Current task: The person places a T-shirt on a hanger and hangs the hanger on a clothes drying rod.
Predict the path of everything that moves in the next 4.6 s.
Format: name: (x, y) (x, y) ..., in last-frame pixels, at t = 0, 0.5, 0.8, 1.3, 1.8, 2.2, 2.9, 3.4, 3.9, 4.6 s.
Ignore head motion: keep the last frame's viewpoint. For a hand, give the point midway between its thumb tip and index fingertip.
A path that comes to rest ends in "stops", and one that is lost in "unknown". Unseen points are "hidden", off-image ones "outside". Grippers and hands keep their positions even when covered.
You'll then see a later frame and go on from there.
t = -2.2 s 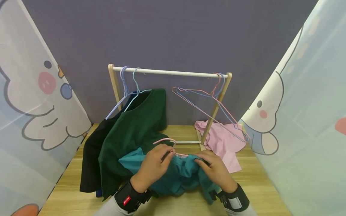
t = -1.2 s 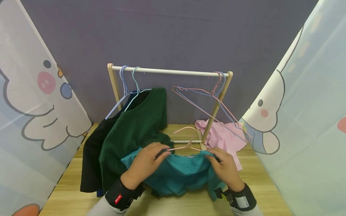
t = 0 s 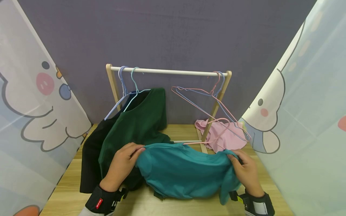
teal T-shirt: (185, 172) (183, 177) (182, 178) (182, 177) (181, 177) (184, 176) (184, 176) (183, 178) (190, 171) (202, 154)
pink wire hanger: (214, 143) (200, 150) (196, 154) (193, 150) (188, 147) (192, 150) (189, 147) (191, 152) (213, 143) (233, 117)
left hand: (143, 152) (167, 157) (169, 160) (163, 157) (159, 155) (163, 158) (160, 157) (162, 160) (148, 147) (127, 133)
right hand: (230, 157) (219, 163) (216, 169) (225, 167) (225, 166) (240, 153) (227, 162) (223, 174) (243, 171) (252, 164)

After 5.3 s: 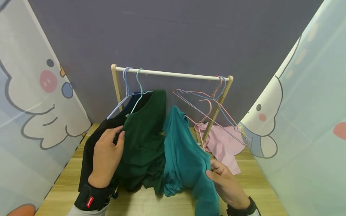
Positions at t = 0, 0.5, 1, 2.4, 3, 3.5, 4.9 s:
teal T-shirt: (186, 159) (181, 156) (179, 147) (154, 154) (155, 154) (160, 151) (157, 147)
pink wire hanger: (197, 125) (191, 121) (189, 104) (155, 96) stops
dark green shirt on light blue hanger: (143, 141) (142, 140) (141, 140) (134, 139) (135, 138) (127, 124) (127, 124)
left hand: (119, 131) (122, 132) (123, 132) (124, 133) (127, 135) (143, 143) (136, 139)
right hand: (206, 172) (196, 166) (191, 147) (146, 131) (156, 135) (190, 145) (210, 142)

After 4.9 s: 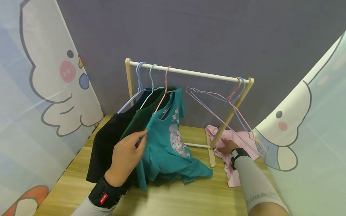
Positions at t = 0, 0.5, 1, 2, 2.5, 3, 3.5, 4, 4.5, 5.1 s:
pink T-shirt: (236, 146) (239, 151) (234, 158) (223, 173) (197, 177) (204, 173) (207, 171) (207, 171) (214, 177) (214, 177)
left hand: (144, 137) (143, 136) (139, 135) stops

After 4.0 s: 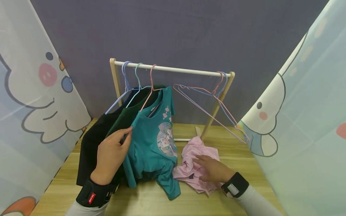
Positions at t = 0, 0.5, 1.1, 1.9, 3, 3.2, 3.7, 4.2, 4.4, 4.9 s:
teal T-shirt: (152, 144) (152, 144) (151, 145) (151, 145) (151, 142) (152, 142) (154, 142) (154, 136) stops
pink T-shirt: (198, 164) (204, 169) stops
pink wire hanger: (213, 95) (213, 95) (212, 96) (211, 96) (216, 118) (207, 136) (208, 143) stops
left hand: (128, 133) (128, 133) (129, 134) (129, 134) (128, 133) (128, 132) (126, 132) (157, 151) (175, 166) (177, 180)
right hand: (197, 172) (220, 122) (233, 121) (228, 120) (236, 148) (231, 165) (226, 172) (226, 174) (226, 174) (225, 176)

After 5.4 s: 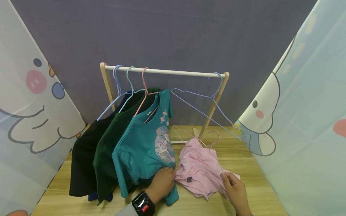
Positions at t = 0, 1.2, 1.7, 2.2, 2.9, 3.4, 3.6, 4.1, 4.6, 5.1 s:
pink T-shirt: (201, 170) (199, 175) (191, 175) (179, 171) (175, 172) (174, 172) (174, 171) (175, 172) (175, 174) (175, 175)
pink wire hanger: (208, 147) (205, 149) (206, 148) (206, 146) (226, 154) (227, 158) (226, 158) (223, 158) (223, 147) (215, 146)
left hand: (173, 183) (176, 158) (174, 137) (157, 131) (150, 135) (150, 134) (149, 135) (153, 138) (154, 141) (151, 143)
right hand: (223, 180) (221, 181) (222, 180) (223, 180) (247, 188) (251, 192) (250, 192) (247, 190) (250, 172) (245, 166)

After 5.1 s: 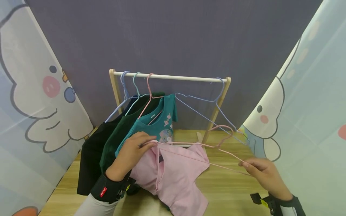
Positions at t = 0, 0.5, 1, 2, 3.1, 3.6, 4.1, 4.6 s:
pink T-shirt: (177, 175) (178, 176) (181, 176) (183, 175) (179, 174) (182, 173) (185, 170) (188, 168)
pink wire hanger: (217, 148) (216, 148) (196, 157) (178, 150) (170, 145) (168, 146) (167, 149) (169, 152)
left hand: (155, 144) (159, 151) (171, 159) (177, 154) (169, 149) (166, 149) (165, 152) (165, 157)
right hand: (247, 169) (246, 168) (228, 174) (220, 159) (191, 181) (202, 169) (213, 160) (229, 152)

